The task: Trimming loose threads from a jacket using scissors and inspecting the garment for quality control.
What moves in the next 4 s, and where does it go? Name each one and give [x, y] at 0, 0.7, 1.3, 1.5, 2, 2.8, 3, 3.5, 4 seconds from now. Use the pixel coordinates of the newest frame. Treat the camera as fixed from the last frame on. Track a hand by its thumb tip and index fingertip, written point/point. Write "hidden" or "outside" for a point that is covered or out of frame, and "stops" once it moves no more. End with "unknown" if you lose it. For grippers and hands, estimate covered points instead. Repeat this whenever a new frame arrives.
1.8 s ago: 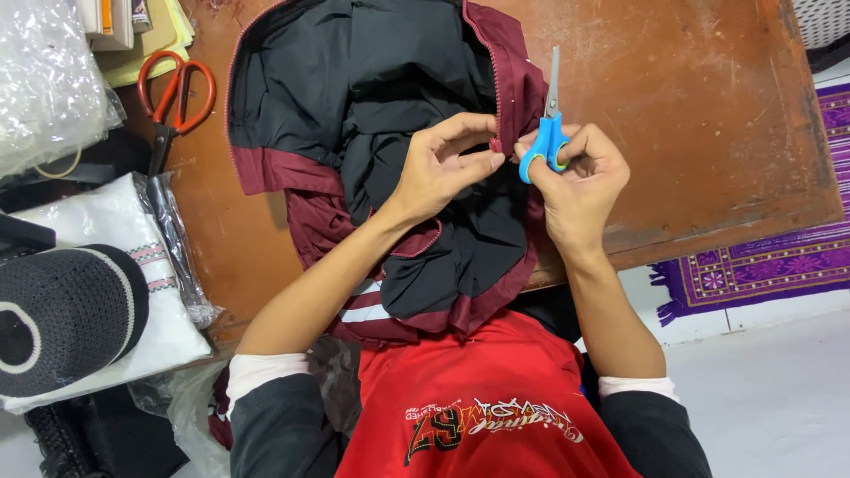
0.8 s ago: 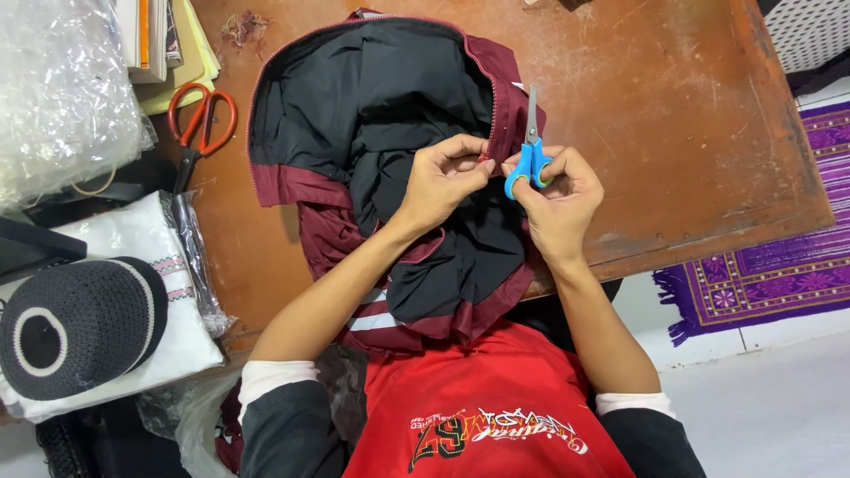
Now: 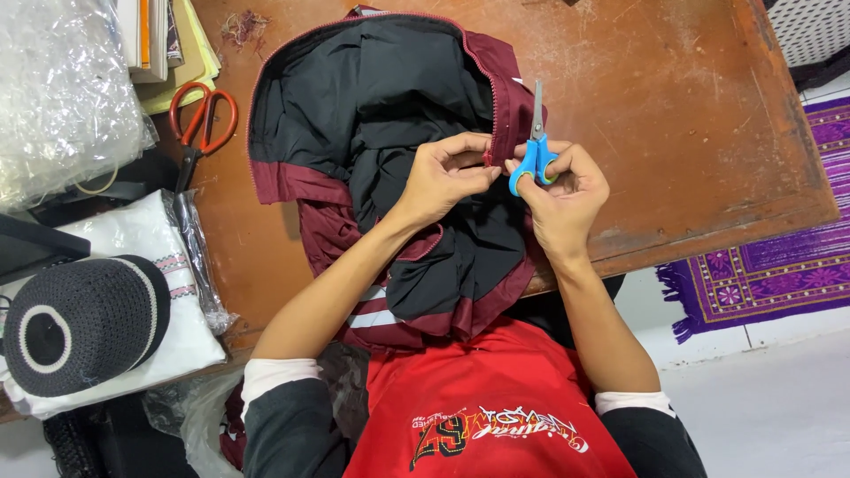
maroon jacket with black lining: [396, 175] [403, 181] [395, 184] [391, 184] [386, 186] [414, 185] stops
small blue-handled scissors: [537, 143] [526, 179] [513, 211] [513, 210] [545, 223] [592, 141] [593, 139] [606, 141] [594, 148]
left hand: [504, 174]/[503, 150] [487, 141]/[494, 130] [485, 140]/[490, 126] [484, 142]/[490, 130] [488, 140]/[492, 136] [554, 139]/[538, 128] [559, 139]/[571, 74] [557, 139]/[561, 127] [556, 148]/[555, 136]
right hand: [512, 161]/[547, 183] [499, 210]/[520, 221] [512, 236]/[506, 256] [518, 237]/[508, 258] [515, 264]/[525, 245] [553, 153]/[593, 185] [560, 162]/[597, 184] [566, 149]/[609, 178] [561, 148]/[606, 186]

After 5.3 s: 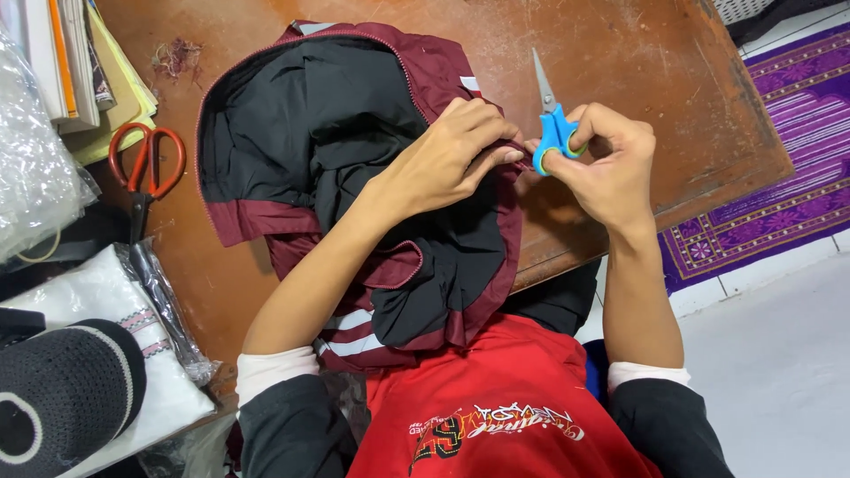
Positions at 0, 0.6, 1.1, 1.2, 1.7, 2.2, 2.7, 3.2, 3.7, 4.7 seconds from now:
small blue-handled scissors: [552, 117] [589, 151] [582, 168] stops
left hand: [518, 151]/[519, 143] [512, 147]/[514, 146] [514, 149]/[513, 148] [514, 147]/[513, 150] [514, 161]/[517, 164] [513, 175]/[511, 181] [513, 176]/[510, 182] stops
right hand: [543, 149]/[574, 155] [599, 176]/[614, 157] [602, 192]/[620, 177] [603, 190]/[619, 174] [610, 177]/[623, 149] [611, 158]/[615, 136] [612, 162]/[617, 137] [613, 161]/[616, 136] [613, 159]/[619, 136] [615, 167]/[619, 142]

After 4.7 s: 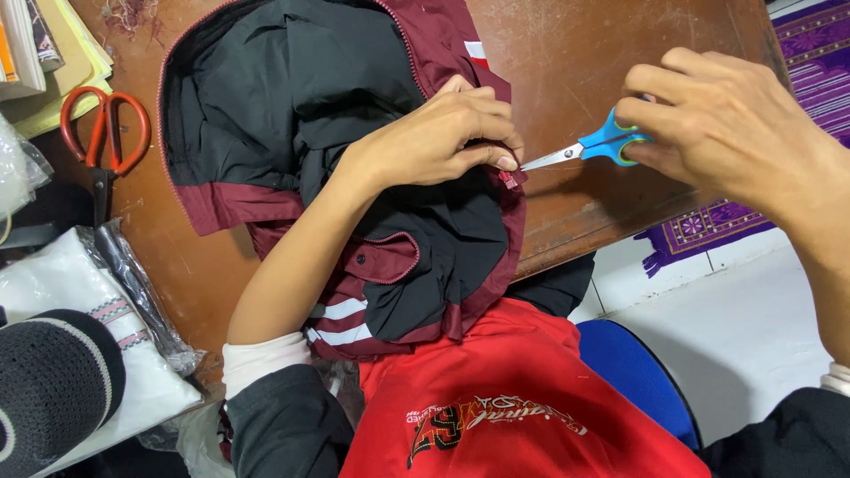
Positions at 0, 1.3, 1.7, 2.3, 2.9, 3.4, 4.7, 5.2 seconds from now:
maroon jacket with black lining: [361, 173] [361, 172] [362, 172] [363, 172] [363, 171] [363, 172] [377, 211] [386, 162]
small blue-handled scissors: [587, 147] [581, 151] [582, 147] [582, 145] [581, 148] [620, 59] [611, 61] [611, 61]
left hand: [518, 166]/[515, 167] [513, 171]/[511, 171] [514, 172]/[512, 172] [513, 174]/[514, 172] [514, 170]/[513, 172] [526, 172]/[522, 184] [178, 209]/[173, 188] [138, 142]/[151, 147]
right hand: [629, 149]/[637, 121] [622, 152]/[629, 124] [623, 150]/[632, 119] [623, 144]/[632, 116] [624, 142]/[633, 121] [646, 86]/[675, 57] [474, 127]/[510, 89] outside

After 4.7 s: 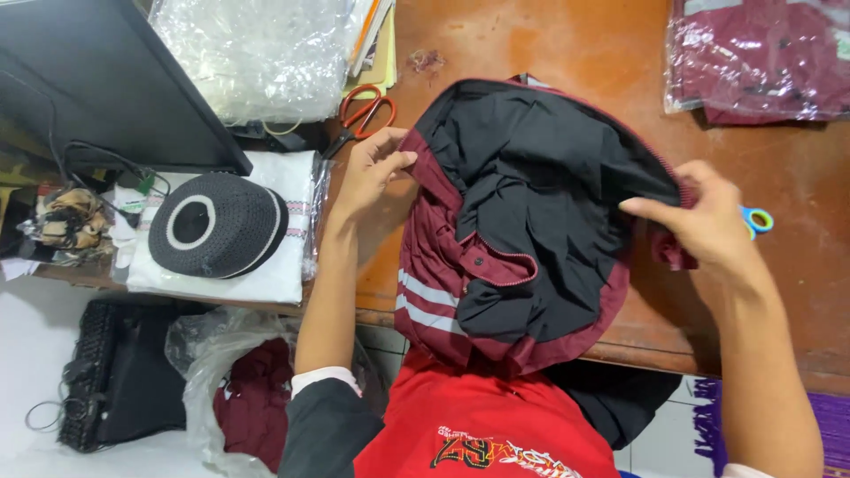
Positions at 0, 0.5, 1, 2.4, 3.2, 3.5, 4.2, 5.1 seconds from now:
maroon jacket with black lining: [525, 223] [543, 201] [532, 205] [535, 212] [538, 212] [548, 209] [563, 204] [516, 191]
small blue-handled scissors: [748, 219] [748, 219] [748, 219] [748, 219] [748, 219] [748, 219] [748, 219] [722, 206]
left hand: [413, 155]/[418, 144] [410, 115]/[417, 120] [401, 127]/[402, 141] [389, 120]/[425, 136] [435, 179]/[439, 139] [438, 156]/[443, 123] [428, 156]/[422, 127] [453, 148]/[443, 141]
right hand: [622, 203]/[660, 192] [800, 116]/[828, 109] [764, 127]/[777, 131] [764, 143]/[765, 151] [765, 144]/[773, 159] [771, 169]/[760, 170] [749, 174]/[721, 163] [729, 219]/[740, 215]

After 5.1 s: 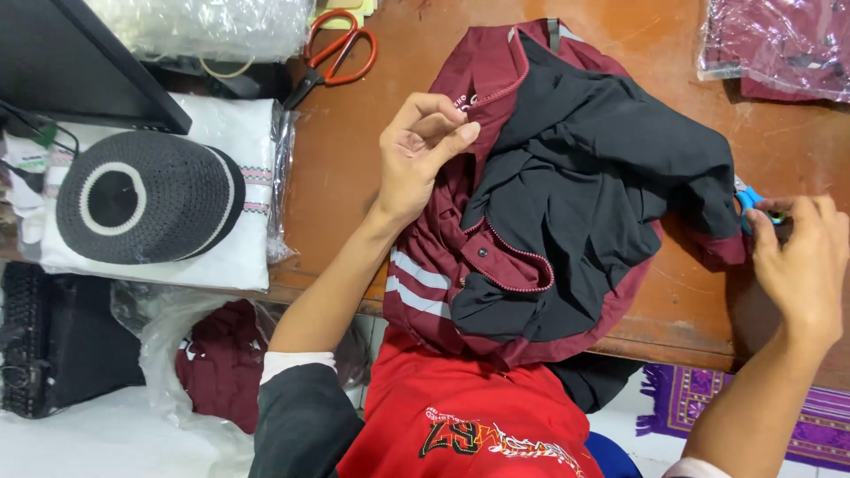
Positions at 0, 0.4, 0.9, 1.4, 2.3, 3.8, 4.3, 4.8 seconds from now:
maroon jacket with black lining: [551, 197] [543, 194] [554, 186] [565, 186] [578, 193] [578, 189] stops
small blue-handled scissors: [746, 198] [752, 205] [813, 141] [553, 120] [557, 144] [545, 148] stops
left hand: [473, 132]/[461, 122] [483, 142]/[484, 112] [509, 174]/[514, 146] [510, 148]/[505, 118] [516, 150]/[522, 144] [515, 146]/[519, 148] [506, 145]/[509, 141] [511, 148]/[516, 149]
right hand: [753, 214]/[764, 211] [762, 229]/[778, 220] [798, 168]/[806, 162] [524, 152]/[547, 146] [528, 168]/[555, 165] [516, 173]/[545, 167] stops

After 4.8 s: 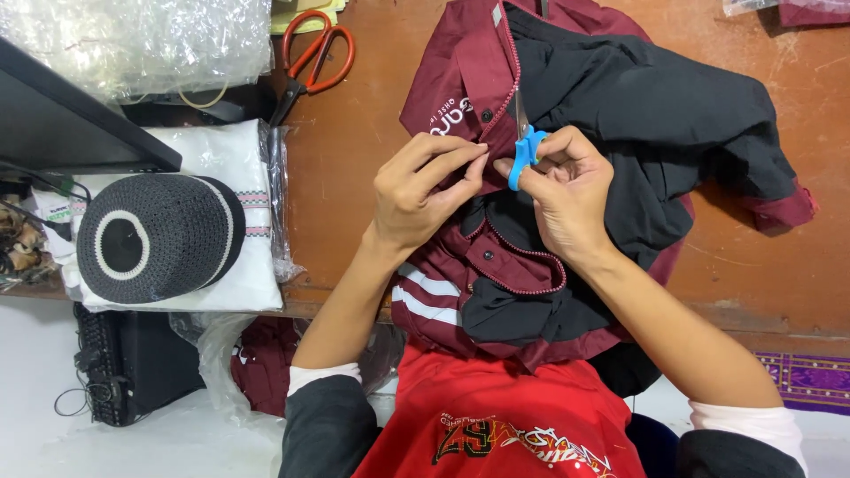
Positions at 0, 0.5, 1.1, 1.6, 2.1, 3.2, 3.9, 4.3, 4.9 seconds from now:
left hand: [479, 153]/[482, 155] [480, 149]/[480, 154] [482, 151]/[485, 153] [477, 148]/[480, 150] [482, 157]/[473, 131] [486, 165]/[471, 160] [496, 165]/[500, 161] [494, 157]/[494, 157] [491, 158]/[492, 158]
right hand: [501, 169]/[531, 157] [498, 169]/[530, 157] [501, 170]/[530, 158] [503, 171]/[530, 158] [504, 163]/[534, 157] [519, 172]/[565, 167] [517, 171]/[557, 166] stops

